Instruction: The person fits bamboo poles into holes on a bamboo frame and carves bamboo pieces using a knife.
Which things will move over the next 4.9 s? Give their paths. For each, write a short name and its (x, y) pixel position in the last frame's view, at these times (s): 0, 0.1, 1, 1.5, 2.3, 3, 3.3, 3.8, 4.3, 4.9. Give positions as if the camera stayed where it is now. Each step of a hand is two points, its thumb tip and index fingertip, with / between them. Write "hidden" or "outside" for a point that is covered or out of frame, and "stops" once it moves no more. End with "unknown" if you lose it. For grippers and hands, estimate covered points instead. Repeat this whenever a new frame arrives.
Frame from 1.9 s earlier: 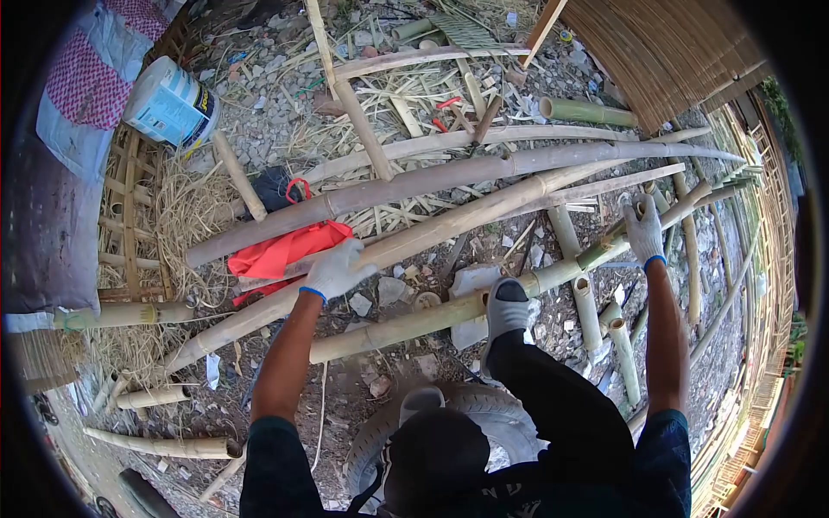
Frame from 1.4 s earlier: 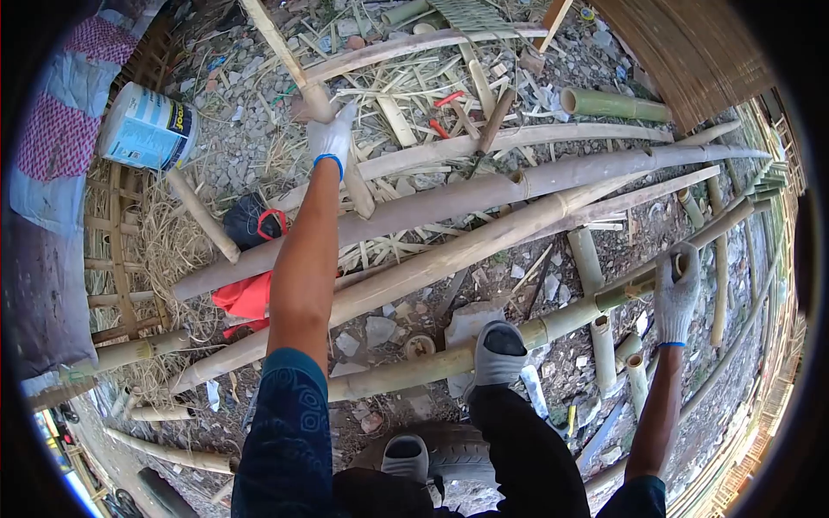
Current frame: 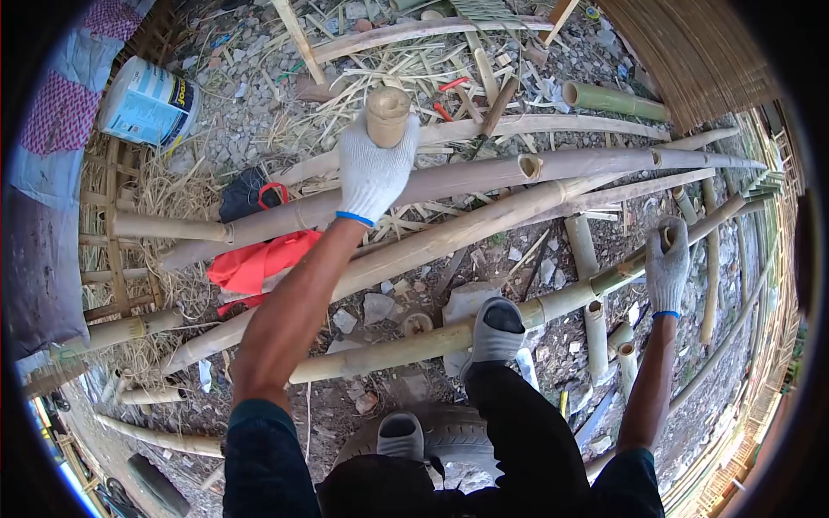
short tan bamboo piece: (386, 136) (331, 151) (356, 257) (369, 261) (404, 323) (507, 257) (411, 357) (489, 316) (529, 309) (525, 285)
long green bamboo pole with holes and pegs: (551, 307) (553, 305) (550, 326) (562, 332) (554, 301) (549, 297) (560, 300) (569, 300) (577, 299) (586, 295)
long gray-brown bamboo pole with holes: (479, 176) (483, 175) (486, 234) (501, 236) (515, 254) (521, 259) stops
left hand: (389, 111)/(378, 126) (342, 105)/(339, 125) (395, 228)/(383, 237) (406, 240)/(396, 247) (436, 300)/(427, 311) (658, 264)/(583, 262) (421, 274)/(414, 288) (505, 268)/(498, 280) (563, 279)/(546, 286) (553, 232)/(538, 241)
right hand: (656, 231)/(662, 226) (657, 231)/(664, 226) (658, 252)/(663, 248) (668, 330)/(672, 329) (668, 293)/(672, 298) (664, 268)/(673, 272) (662, 239)/(670, 243) (657, 226)/(667, 229) (655, 215)/(663, 214) (638, 188)/(647, 182)

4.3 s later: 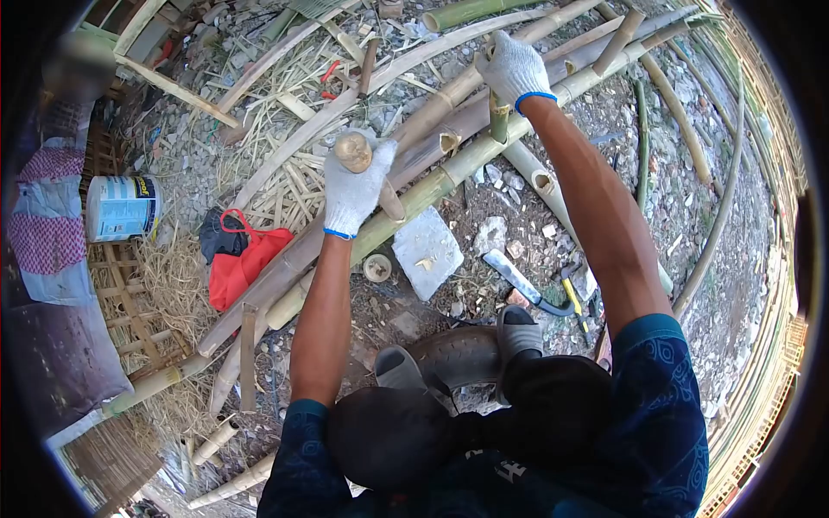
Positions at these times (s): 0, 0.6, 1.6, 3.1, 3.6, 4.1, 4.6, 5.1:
short tan bamboo piece: (373, 179) (364, 165) (347, 233) (438, 151) (334, 181) (345, 170) (348, 180) (327, 250)
left hand: (385, 141)/(376, 154) (360, 116)/(360, 130) (342, 206)/(343, 216) (446, 180)/(428, 168) (361, 175)/(340, 174) (380, 174)/(344, 165) (383, 186)/(358, 178) (292, 260)/(298, 253)
right hand: (481, 53)/(496, 49) (454, 46)/(466, 37) (442, 43)/(451, 31) (465, 54)/(480, 37) (459, 51)/(473, 35) (459, 52)/(474, 34) (454, 50)/(471, 31) (439, 44)/(457, 25)

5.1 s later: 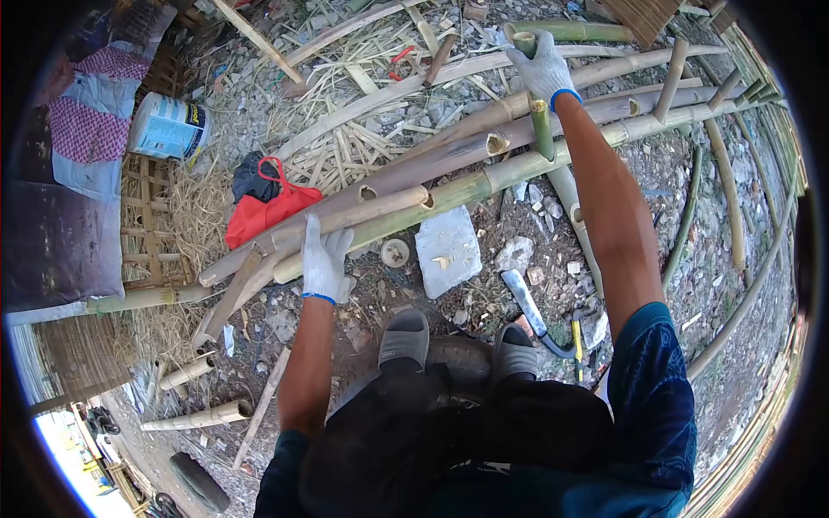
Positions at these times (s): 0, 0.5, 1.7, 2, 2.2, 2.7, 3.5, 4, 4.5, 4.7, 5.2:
short tan bamboo piece: (350, 218) (378, 276) (456, 272) (566, 233) (603, 236) (620, 241) (598, 244) (608, 247) (633, 246) (632, 241) (627, 244)
long green bamboo pole with holes and pegs: (500, 176) (501, 177) (585, 171) stops
machete: (530, 311) (530, 311) (604, 332) (625, 278) (628, 274) (621, 264) (623, 260) (619, 254) (619, 249) (638, 247) (651, 256)
left hand: (313, 216)/(321, 213) (339, 280)/(340, 276) (424, 278)/(423, 256) (556, 232)/(549, 219) (601, 236)/(600, 221) (618, 239)/(620, 227) (592, 248)/(592, 235) (606, 249)/(612, 233) (636, 227)/(629, 221) (638, 232)/(634, 224) (627, 231)/(621, 222)
right hand: (510, 48)/(531, 35) (517, 109)/(538, 91) (572, 343)/(578, 339) (595, 308)/(598, 314) (607, 298)/(606, 307) (612, 292)/(603, 295) (608, 292)/(599, 294) (609, 288)/(599, 289) (606, 282)/(595, 286) (623, 285)/(612, 290) (626, 293)/(611, 290)

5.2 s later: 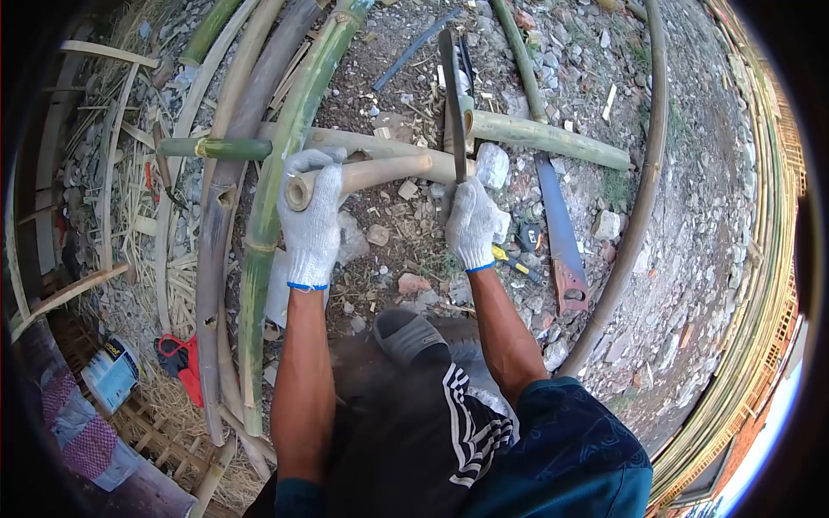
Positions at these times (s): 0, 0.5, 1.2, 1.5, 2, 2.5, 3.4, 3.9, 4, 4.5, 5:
short tan bamboo piece: (359, 176) (361, 174) (355, 176) (351, 177) (346, 173) (348, 174) (340, 179) (342, 181) (345, 181) (336, 178) (343, 178)
machete: (455, 114) (432, 141) (457, 118) (433, 123) (431, 142) (440, 134) (415, 129) (424, 130) (425, 139) (426, 120) (430, 144)
left hand: (337, 169)/(327, 163) (341, 172)/(332, 164) (330, 178)/(321, 168) (325, 179)/(318, 169) (324, 179)/(314, 164) (341, 185)/(327, 169) (322, 184)/(321, 170) (325, 182)/(321, 170) (326, 180)/(322, 168) (307, 175)/(304, 164) (328, 186)/(316, 168)
right hand: (459, 186)/(444, 194) (447, 184)/(442, 190) (460, 183)/(448, 193) (451, 184)/(446, 191) (445, 189)/(442, 189) (455, 180)/(449, 191) (437, 179)/(435, 184) (434, 185)/(435, 192) (442, 179)/(440, 189) (438, 183)/(432, 191) (442, 195)/(438, 196)

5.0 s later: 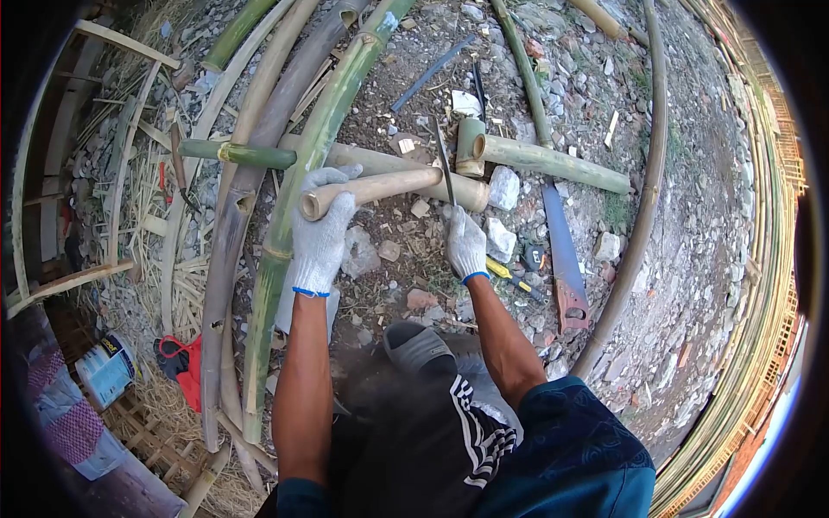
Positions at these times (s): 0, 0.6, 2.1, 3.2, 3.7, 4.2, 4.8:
machete: (444, 164) (448, 150) (457, 148) (448, 155) (446, 174) (461, 143) (443, 143)
left hand: (357, 195)/(345, 178) (362, 195)/(353, 179) (364, 189)/(356, 174) (339, 184)/(334, 173) (347, 176)/(336, 165) (361, 177)/(348, 162) (357, 176)/(346, 164)
right hand: (454, 213)/(449, 215) (460, 202)/(455, 208) (457, 208)/(443, 217) (448, 205)/(440, 220) (450, 209)/(457, 214) (460, 195)/(460, 193) (453, 196)/(457, 197)

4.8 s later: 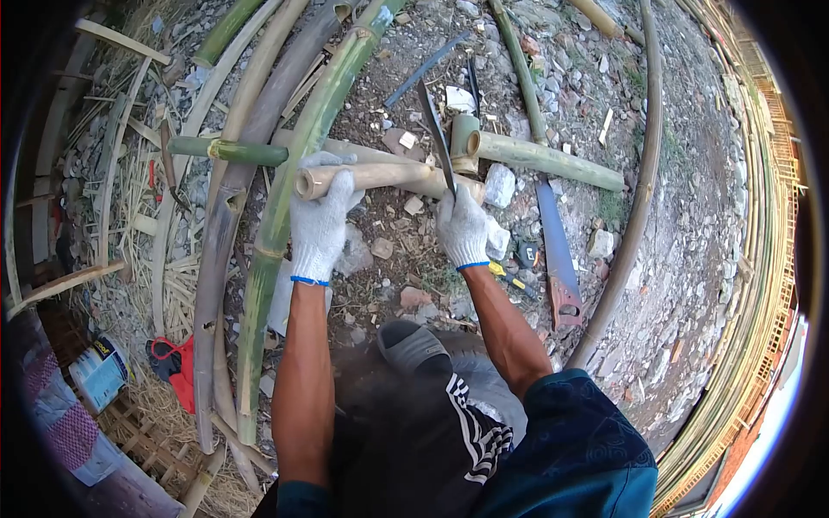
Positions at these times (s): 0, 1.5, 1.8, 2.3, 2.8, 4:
short tan bamboo piece: (363, 176) (369, 174) (364, 174) (367, 182) (366, 196) (363, 186)
machete: (438, 140) (455, 146) (448, 144) (439, 153) (433, 173) (437, 146)
left hand: (352, 174)/(340, 161) (360, 174)/(350, 162) (352, 166)/(341, 156) (367, 182)/(353, 165) (358, 203)/(349, 180) (356, 197)/(348, 175)
right hand: (448, 193)/(452, 194) (448, 200)/(449, 204) (447, 195)/(451, 200) (444, 200)/(449, 204) (441, 209)/(448, 213) (447, 195)/(450, 200)

